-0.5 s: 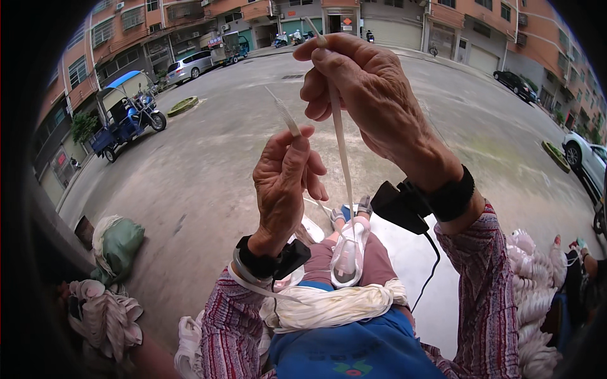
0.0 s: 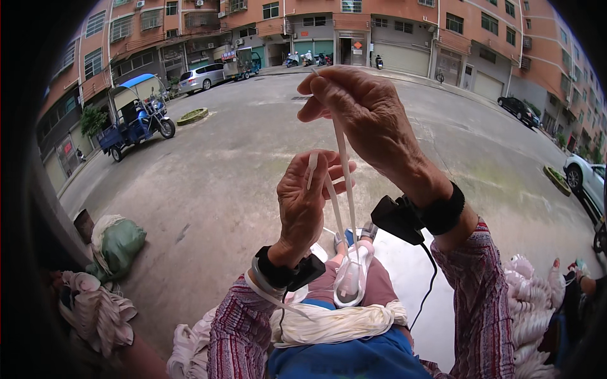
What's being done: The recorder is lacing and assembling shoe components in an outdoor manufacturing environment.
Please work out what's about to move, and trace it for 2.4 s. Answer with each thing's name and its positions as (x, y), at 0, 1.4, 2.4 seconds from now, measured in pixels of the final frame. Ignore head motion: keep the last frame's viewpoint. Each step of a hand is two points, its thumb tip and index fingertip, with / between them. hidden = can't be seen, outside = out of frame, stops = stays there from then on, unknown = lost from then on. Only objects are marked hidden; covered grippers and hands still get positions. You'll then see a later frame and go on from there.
flat white shoelace: (343, 161) (345, 175) (312, 249)
left hand: (316, 162)/(331, 152) (330, 167)/(352, 178) (291, 209)/(293, 199)
right hand: (320, 79)/(305, 91) (329, 146)/(318, 143) (365, 270)/(363, 266)

